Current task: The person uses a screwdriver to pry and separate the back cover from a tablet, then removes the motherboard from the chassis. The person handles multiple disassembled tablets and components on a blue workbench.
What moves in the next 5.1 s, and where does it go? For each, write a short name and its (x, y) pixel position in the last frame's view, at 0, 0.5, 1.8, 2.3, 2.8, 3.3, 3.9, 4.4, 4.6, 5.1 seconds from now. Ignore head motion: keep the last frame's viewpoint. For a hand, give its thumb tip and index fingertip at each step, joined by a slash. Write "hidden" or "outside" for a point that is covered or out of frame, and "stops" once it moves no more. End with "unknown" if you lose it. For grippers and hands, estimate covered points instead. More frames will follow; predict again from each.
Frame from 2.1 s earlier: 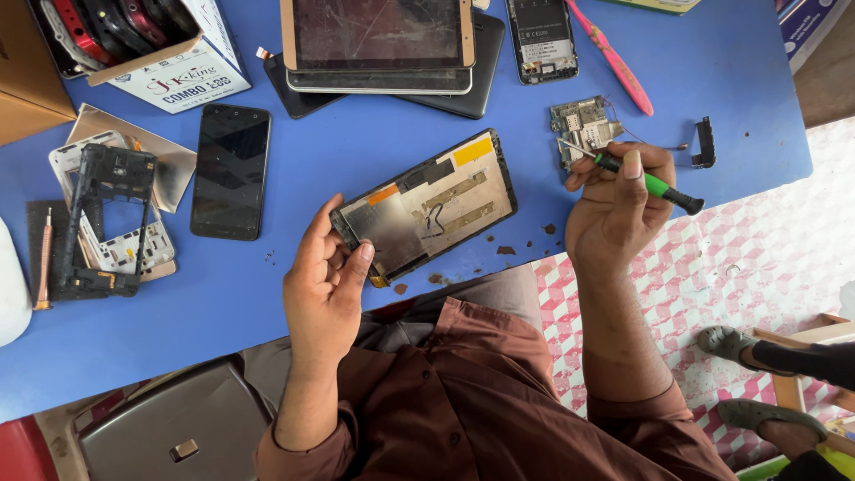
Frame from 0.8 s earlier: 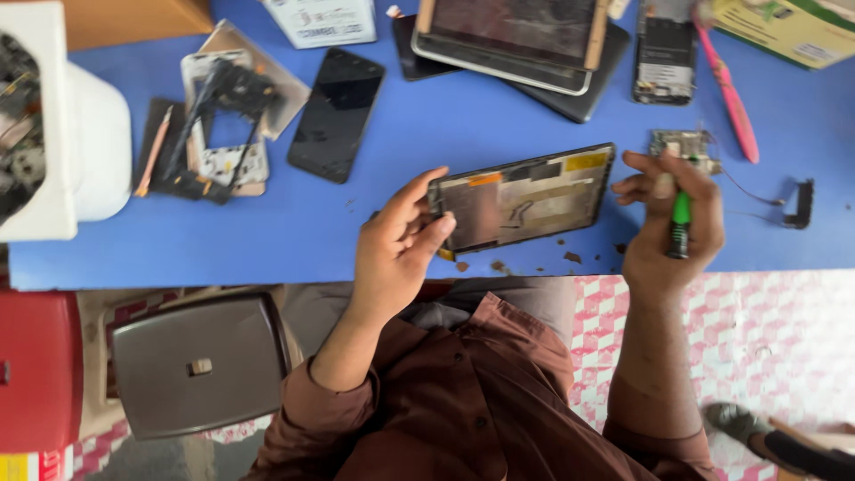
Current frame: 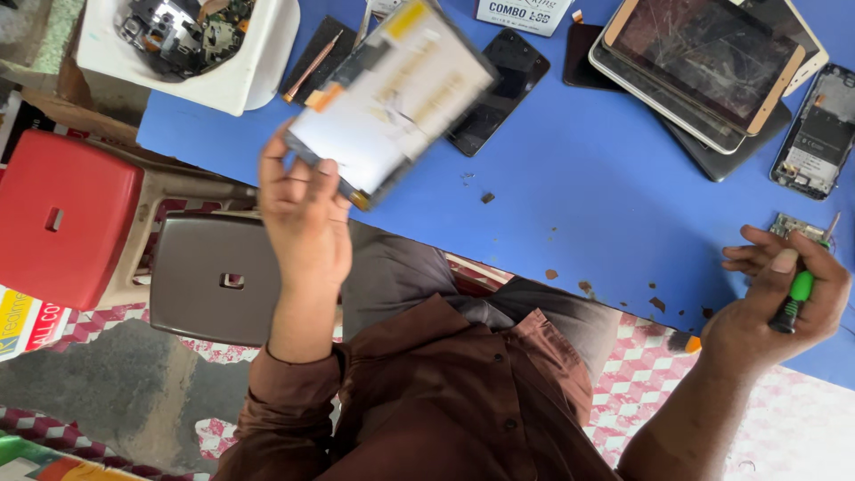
tablet display panel with metal back and yellow tape: (391, 96) (368, 76) (383, 80) stops
green and black screwdriver: (802, 283) (803, 287) (768, 279) (748, 280) (748, 272) (760, 279) (853, 190) (776, 106) (777, 104) (827, 114)
gold-edged tablet body with green motherboard: (701, 56) (701, 56) (701, 56) (701, 56) (701, 56) (701, 56) (701, 56) (706, 50) (702, 54) (730, 50)
left hand: (334, 163)/(298, 121) (335, 131)/(291, 93) (436, 192)/(428, 186) (452, 188)/(448, 182) (459, 185)/(452, 183) (458, 179)/(455, 176) (457, 179)/(452, 179) stops
right hand: (792, 263)/(784, 248) (789, 265)/(785, 253) (745, 250)/(746, 237) (728, 255)/(728, 242) (720, 242)/(722, 239) (742, 252)/(743, 237) (797, 161)/(831, 137) (690, 125)/(762, 58) (689, 126)/(753, 75) (770, 111)/(788, 99)

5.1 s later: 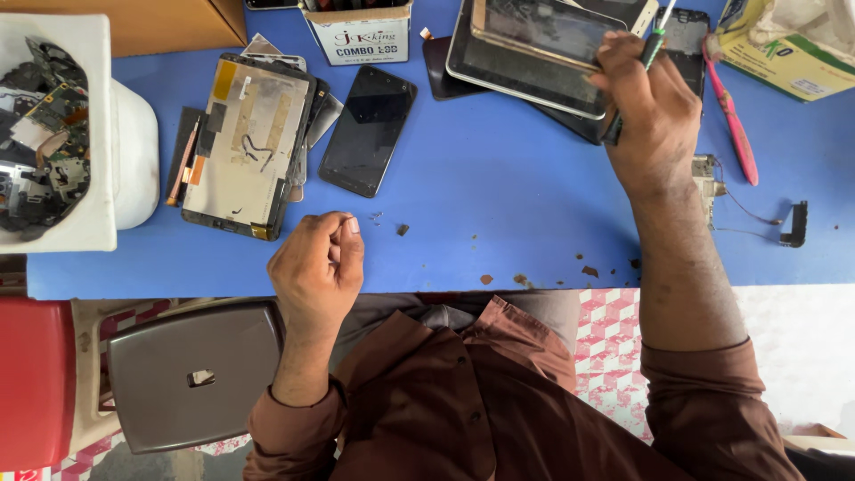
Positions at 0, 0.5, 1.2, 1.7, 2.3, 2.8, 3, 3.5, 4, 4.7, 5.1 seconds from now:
green and black screwdriver: (644, 64) (708, 166) (603, 284) (604, 255) (609, 244) (633, 235) (623, 237) (601, 241) (609, 238) stops
gold tablet back cover: hidden (617, 90) (522, 184) (532, 185) (555, 179) (586, 163) (584, 160) (570, 169) (588, 175) (589, 170) (587, 168)
gold-edged tablet body with green motherboard: (554, 27) (546, 92) (535, 188) (544, 188) (580, 183) (609, 167) (607, 164) (600, 176) (615, 183) stops
left hand: (353, 219)/(348, 222) (353, 233)/(349, 228) (607, 272)/(499, 148) (586, 278)/(505, 141) (593, 255)/(509, 118) (588, 257)/(514, 135) (587, 284)/(521, 153) (580, 283)/(537, 163) (568, 291)/(558, 170) (574, 290)/(543, 163) (584, 292)/(543, 158)
right hand: (601, 72)/(608, 60) (687, 137)/(679, 146) (572, 276)/(577, 267) (574, 290)/(570, 224) (612, 272)/(572, 213) (636, 259)/(591, 179) (641, 245)/(589, 171) (600, 270)/(574, 209) (591, 267)/(590, 183) (581, 266)/(588, 189) (589, 272)/(589, 191)

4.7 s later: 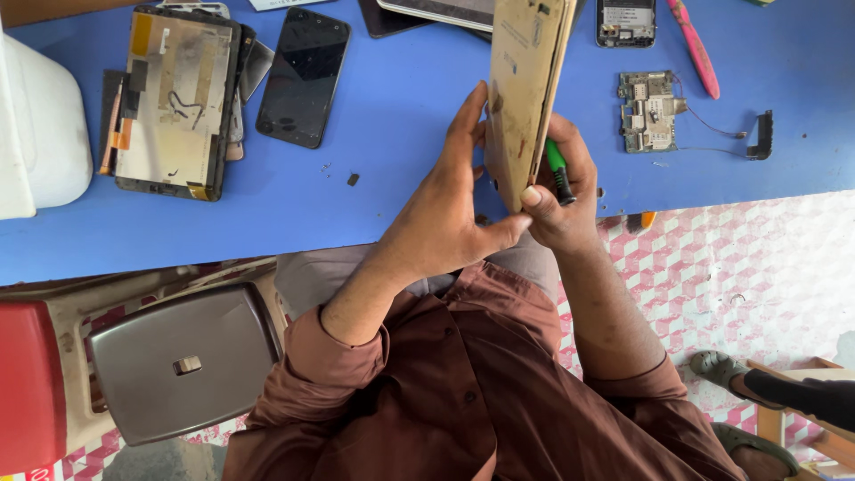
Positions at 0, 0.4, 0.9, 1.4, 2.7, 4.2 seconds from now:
green and black screwdriver: (556, 164) (557, 165) (582, 172) (584, 168) (578, 173) hidden
gold tablet back cover: (525, 91) (521, 88) (520, 85) (507, 84) (492, 100) (536, 85)
gold-edged tablet body with green motherboard: (549, 94) (545, 92) (567, 90) (560, 90) (552, 95) (592, 93)
left hand: (525, 223)/(473, 88) (532, 221)/(475, 83) (525, 216)/(472, 77) (505, 209)/(486, 98) (498, 232)/(472, 107) (477, 172)/(476, 133)
right hand: (527, 195)/(532, 117) (534, 199)/(532, 118) (561, 187)/(550, 118) (572, 180)/(551, 118) (558, 189)/(548, 126) (596, 159)/(550, 109)

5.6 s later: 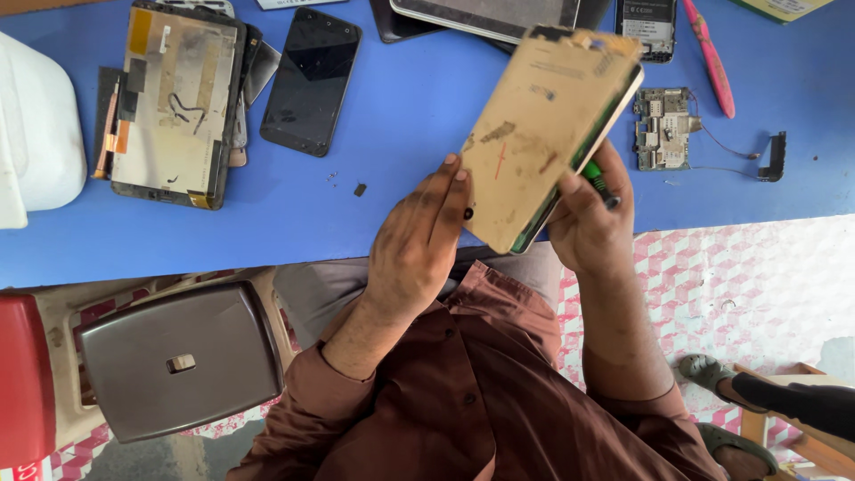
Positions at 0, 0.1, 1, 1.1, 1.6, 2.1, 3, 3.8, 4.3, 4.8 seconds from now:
green and black screwdriver: (597, 179) (615, 182) (630, 210) (621, 215) (658, 160) (674, 168) (641, 117) (615, 110) (622, 107) (620, 141)
gold tablet back cover: (544, 138) (560, 146) (588, 130) (588, 138) (559, 190) (561, 192) (593, 176) (622, 174) (618, 182) (589, 191)
gold-edged tablet body with green motherboard: (584, 154) (590, 157) (589, 116) (589, 122) (581, 177) (588, 176) (592, 153) (621, 139) (632, 138) (606, 123)
left hand: (461, 204)/(459, 173) (466, 209)/(468, 178) (466, 197)/(444, 151) (476, 204)/(439, 143) (630, 333)/(497, 148) (631, 300)/(502, 163) (598, 258)/(499, 170) (481, 193)/(456, 168) (495, 207)/(480, 192) (430, 227)/(419, 214)
right hand: (570, 179)/(568, 142) (588, 165)/(579, 139) (596, 169)/(624, 149) (587, 174)/(623, 150) (572, 214)/(581, 173) (576, 221)/(611, 180) (616, 176)/(615, 142) (639, 182)/(616, 136) (644, 175)/(616, 143) (635, 158)/(620, 126)

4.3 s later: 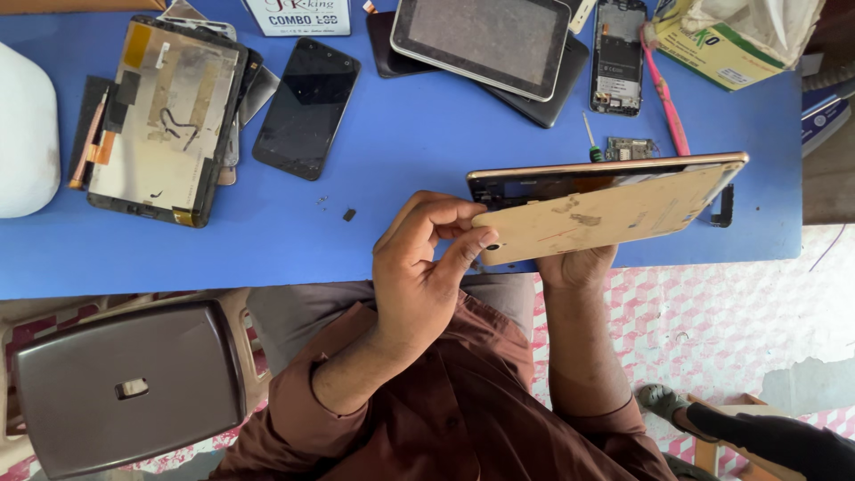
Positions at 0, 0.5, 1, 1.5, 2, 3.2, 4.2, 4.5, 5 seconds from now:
green and black screwdriver: (596, 151) (595, 181) (594, 214) (601, 208) (598, 204) (610, 213) (653, 214) stops
gold tablet back cover: (601, 216) (576, 223) (238, 163) (153, 143) (166, 126) (199, 129) stops
gold-edged tablet body with green motherboard: (604, 179) (580, 164) (563, 154) (566, 153) (547, 146) (562, 154) (508, 188) (516, 188) (525, 195)
left hand: (491, 231)/(478, 217) (431, 247)/(420, 233) (126, 272)/(91, 290) (192, 243)/(178, 244) (245, 242)/(210, 228) (479, 216)/(449, 160) (428, 181)/(422, 139) (429, 191)/(420, 138) (473, 284)/(415, 154)
right hand: (614, 213)/(589, 182) (608, 197)/(594, 168) (566, 181)/(587, 146) (578, 173)/(604, 138) (568, 176)/(596, 146) (591, 183)/(606, 148) (602, 202)/(630, 184) (611, 205)/(639, 186) (616, 197)/(645, 181)

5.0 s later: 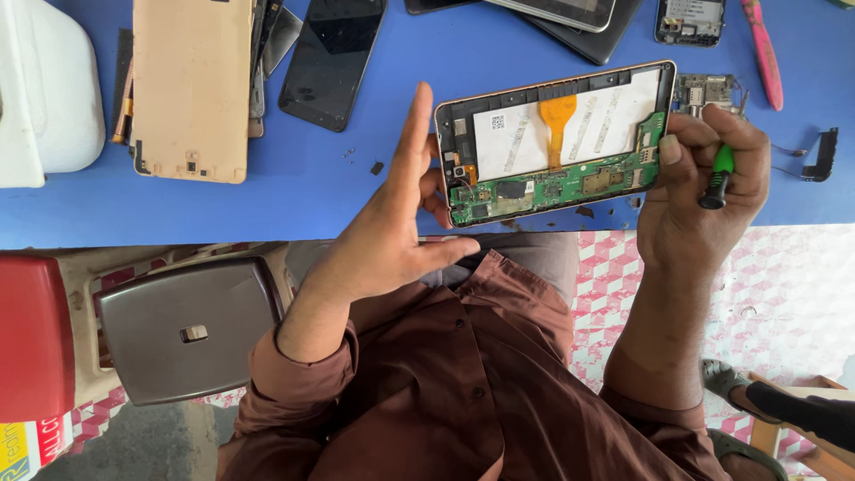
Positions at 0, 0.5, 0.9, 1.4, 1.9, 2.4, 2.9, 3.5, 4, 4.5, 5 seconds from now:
green and black screwdriver: (723, 163) (728, 165) (720, 165) (684, 160) (659, 155) (669, 150) (689, 190) (708, 227) (595, 262) (580, 252) (581, 235)
gold-edged tablet body with green motherboard: (553, 143) (562, 143) (552, 145) (542, 148) (539, 149) (527, 149) (532, 151) stops
left hand: (484, 244)/(412, 93) (489, 230)/(432, 99) (486, 231)/(439, 106) (487, 234)/(439, 120) (492, 238)/(439, 123) (485, 237)/(440, 124) (480, 238)/(445, 124) (477, 210)/(438, 131) (509, 233)/(504, 206) (508, 220)/(492, 209) (504, 216)/(484, 208)
right hand: (671, 144)/(711, 122) (676, 145)/(716, 125) (668, 144)/(697, 126) (632, 137)/(655, 118) (603, 142)/(625, 117) (622, 136)/(641, 106) (697, 149)/(674, 123) (772, 284)/(733, 193) (564, 248)/(580, 233) (550, 230)/(562, 221) (549, 215)/(559, 207)

